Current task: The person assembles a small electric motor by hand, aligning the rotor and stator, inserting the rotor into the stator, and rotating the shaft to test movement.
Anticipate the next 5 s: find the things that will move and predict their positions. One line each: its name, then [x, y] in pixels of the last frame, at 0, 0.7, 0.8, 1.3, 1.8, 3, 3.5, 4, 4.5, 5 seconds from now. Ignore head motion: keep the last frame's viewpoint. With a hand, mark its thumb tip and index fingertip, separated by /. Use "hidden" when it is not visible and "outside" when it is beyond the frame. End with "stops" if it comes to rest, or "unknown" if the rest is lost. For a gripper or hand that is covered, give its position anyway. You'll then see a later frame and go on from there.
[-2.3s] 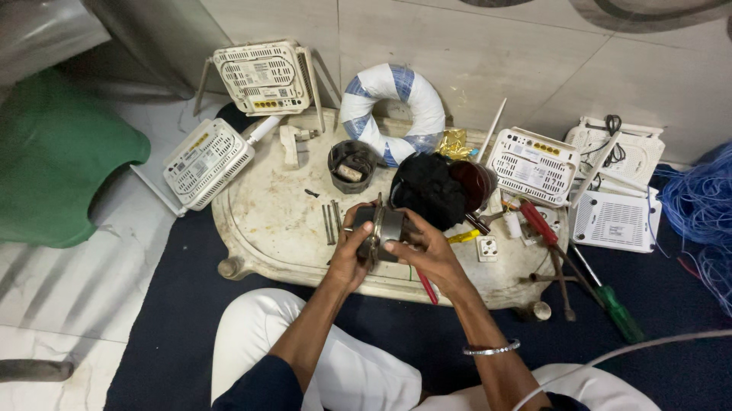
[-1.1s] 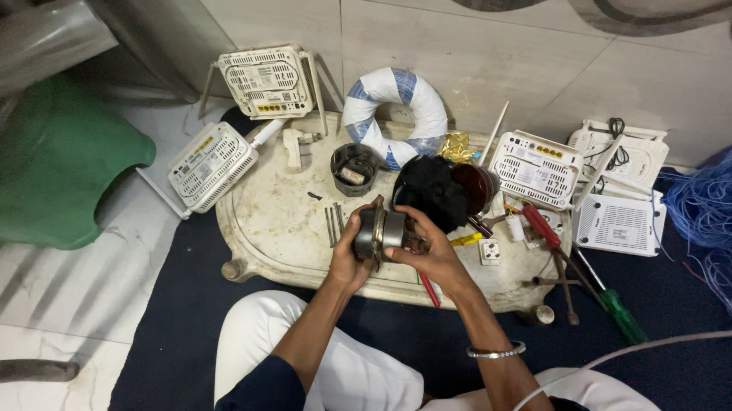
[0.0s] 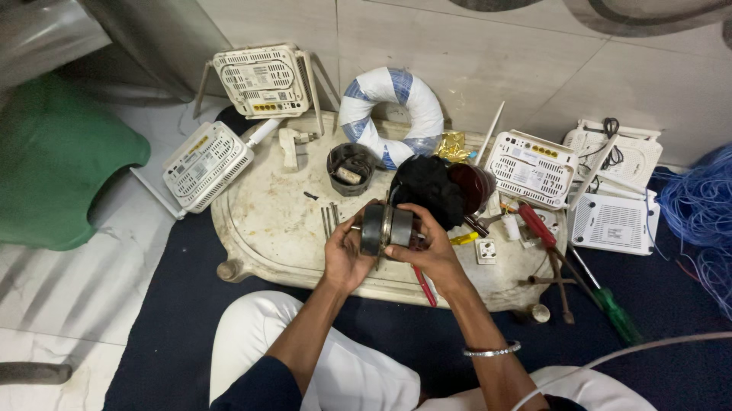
motor stator with copper windings: [387, 229] [391, 227] [391, 227] [390, 226] [383, 228] [368, 237] stops
dark metal motor end cap: [401, 228] [406, 228] [406, 228] [405, 228] [398, 231] [383, 245] stops
dark metal motor end cap: [372, 229] [376, 227] [376, 227] [375, 226] [368, 227] [356, 239] stops
left hand: [352, 216]/[380, 203] [352, 213]/[373, 198] [352, 214]/[373, 199] [352, 213]/[369, 195] [349, 212]/[370, 197] [357, 215]/[368, 207] stops
right hand: [386, 252]/[398, 209] [384, 256]/[398, 208] [383, 256]/[398, 207] [381, 255]/[397, 206] [373, 262]/[393, 205] [390, 274]/[383, 229] [387, 273]/[379, 234] [377, 277]/[390, 223] [374, 276]/[389, 222] [372, 276]/[393, 215]

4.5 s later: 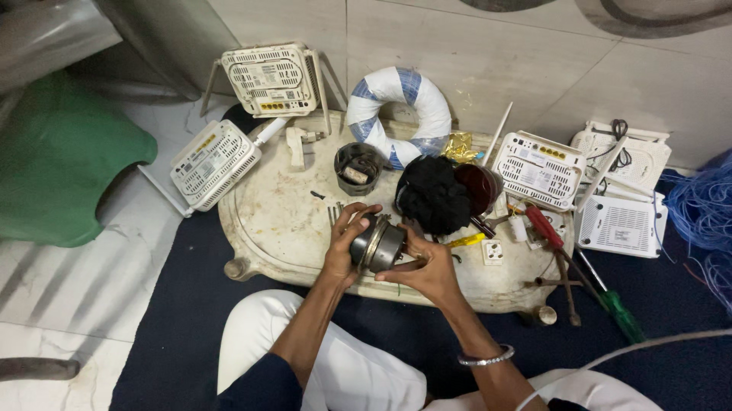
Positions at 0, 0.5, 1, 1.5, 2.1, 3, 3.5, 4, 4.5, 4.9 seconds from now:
motor stator with copper windings: [373, 242] [371, 242] [373, 240] [370, 237] [368, 231] [368, 233] [367, 234] stops
dark metal motor end cap: [388, 248] [386, 246] [388, 242] [386, 241] [388, 233] [390, 237] [392, 242] [411, 227] [423, 220] [403, 240]
dark metal motor end cap: [360, 241] [359, 241] [360, 240] [357, 239] [356, 235] [354, 237] [352, 237] [341, 234] hidden hidden
left hand: [365, 222]/[368, 206] [362, 220]/[368, 208] [362, 220]/[369, 207] [359, 217]/[368, 205] [358, 214]/[367, 198] [355, 216]/[363, 201] [353, 216]/[362, 204] [337, 212]/[354, 206] [329, 215]/[363, 204] [331, 215]/[365, 205]
right hand: [378, 277]/[393, 222] [376, 276]/[397, 215] [375, 270]/[402, 217] [374, 272]/[397, 210] [379, 264]/[399, 202] [383, 268]/[392, 209] [390, 270]/[387, 221] [404, 260]/[414, 203] [404, 237]/[436, 189] [399, 262]/[406, 215]

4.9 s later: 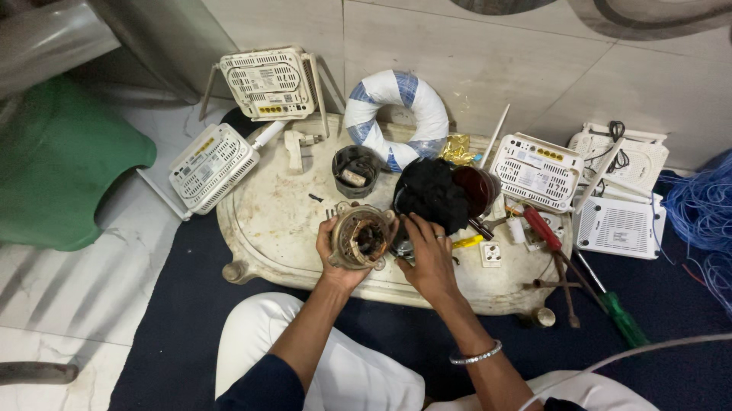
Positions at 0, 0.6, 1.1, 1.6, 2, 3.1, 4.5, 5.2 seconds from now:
motor stator with copper windings: [363, 237] [375, 242] [393, 239] [388, 243] [401, 236] [418, 217] [388, 233] [396, 237]
dark metal motor end cap: hidden hidden [378, 233] [369, 243] [365, 233] [375, 239] [358, 235] [371, 236]
left hand: [331, 216]/[365, 206] [355, 217]/[379, 217] [379, 218]/[375, 202] [371, 221]/[378, 212] [347, 210]/[364, 207] [355, 215]/[382, 216] [347, 212]/[373, 209] [357, 214]/[378, 211]
right hand: [399, 263]/[406, 217] [364, 283]/[387, 204] [375, 269]/[403, 197] [369, 276]/[394, 202] [376, 260]/[413, 197] [415, 241]/[427, 199] [373, 273]/[400, 202] [377, 269]/[398, 212]

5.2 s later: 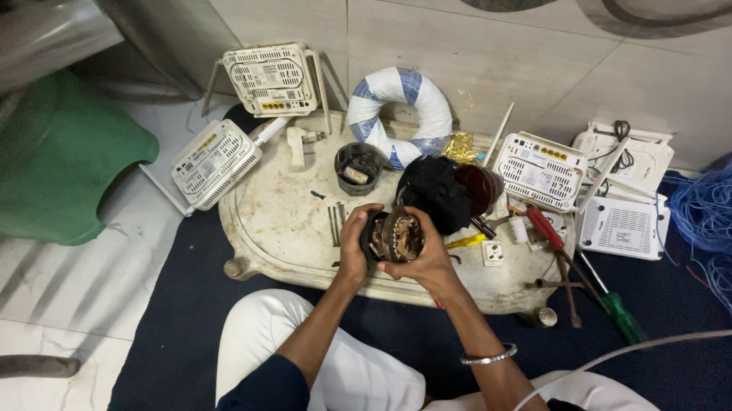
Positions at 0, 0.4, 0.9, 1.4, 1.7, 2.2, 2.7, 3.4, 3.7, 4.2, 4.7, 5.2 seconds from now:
motor stator with copper windings: [398, 236] [404, 230] [421, 221] [419, 225] [419, 225] [417, 232] [403, 237] [402, 230] stops
dark metal motor end cap: [373, 235] [368, 234] [360, 229] stops
motor rotor with shaft: hidden [381, 237] [362, 228] [365, 229] [364, 233] [359, 225] stops
left hand: [360, 213]/[381, 210] [355, 211]/[377, 208] [332, 209]/[355, 203] [333, 208]/[361, 200] [329, 211]/[371, 208] [337, 213]/[364, 200] [338, 214]/[365, 199] [339, 215]/[367, 198] [338, 215]/[365, 197] stops
right hand: [379, 268]/[401, 211] [387, 255]/[402, 210] [430, 233]/[426, 200] [441, 214]/[431, 205] [419, 222]/[421, 205] [415, 226]/[428, 218] [407, 226]/[417, 212] [384, 240]/[391, 227] [386, 240]/[391, 228] [407, 233]/[409, 220] [401, 232]/[399, 220] [398, 240]/[400, 229]

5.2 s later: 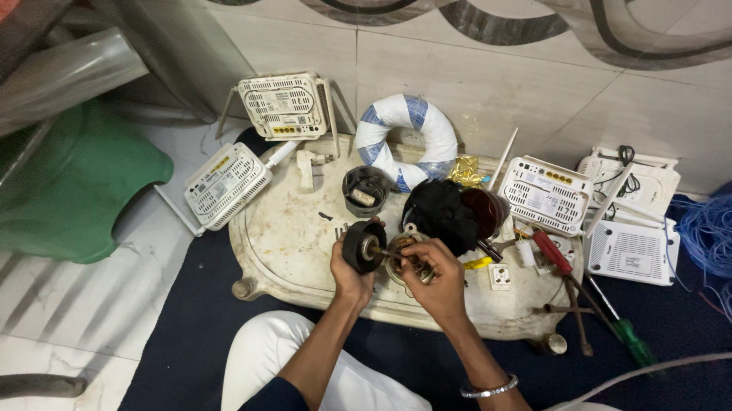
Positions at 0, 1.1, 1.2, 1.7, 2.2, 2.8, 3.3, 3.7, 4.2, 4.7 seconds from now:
motor rotor with shaft: [371, 248] [376, 249] [378, 249] [372, 248] [368, 247] [379, 254] [376, 256] [384, 244] stops
left hand: [344, 237]/[368, 219] [348, 237]/[364, 229] [348, 236]/[360, 230] [346, 238]/[374, 220] [341, 238]/[372, 220] [339, 235]/[358, 234] [317, 236]/[336, 239] [319, 232]/[348, 221] [370, 239]/[362, 205] [384, 251]/[381, 220]
right hand: [404, 262]/[406, 251] [396, 265]/[402, 247] [398, 263]/[403, 246] [396, 265]/[401, 251] [421, 245]/[420, 238] [387, 262]/[397, 263] [392, 254]/[400, 275] [405, 245]/[400, 272] [409, 242]/[396, 263] [399, 248]/[391, 254]

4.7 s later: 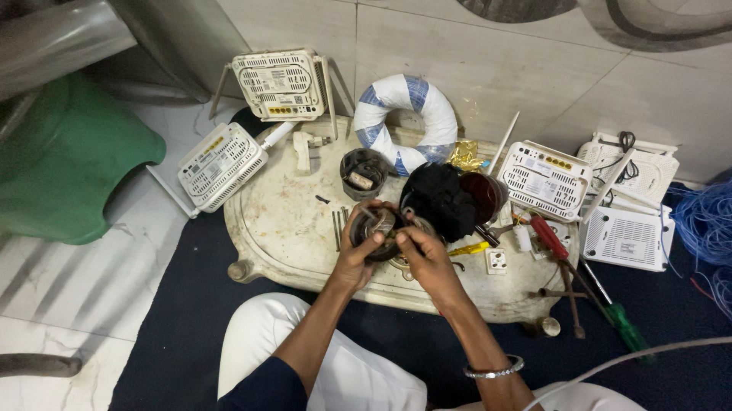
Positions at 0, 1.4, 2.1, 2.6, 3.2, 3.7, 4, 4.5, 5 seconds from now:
motor rotor with shaft: [383, 224] [399, 237] [404, 242] [402, 240] [393, 228] [397, 227] [401, 224] [389, 232] [386, 236]
left hand: [382, 236]/[379, 205] [407, 252]/[401, 214] [412, 258]/[405, 219] [412, 256]/[405, 216] [399, 241]/[385, 207] [393, 234]/[381, 195] [399, 241]/[389, 200] [321, 213]/[360, 197] [330, 210]/[366, 198]
right hand: [398, 233]/[389, 240] [412, 229]/[414, 216] [415, 226]/[409, 214] [412, 226]/[406, 217] [395, 252]/[409, 215] [394, 251]/[405, 241] [401, 247]/[407, 231] [402, 250]/[405, 238] [406, 248]/[400, 238]

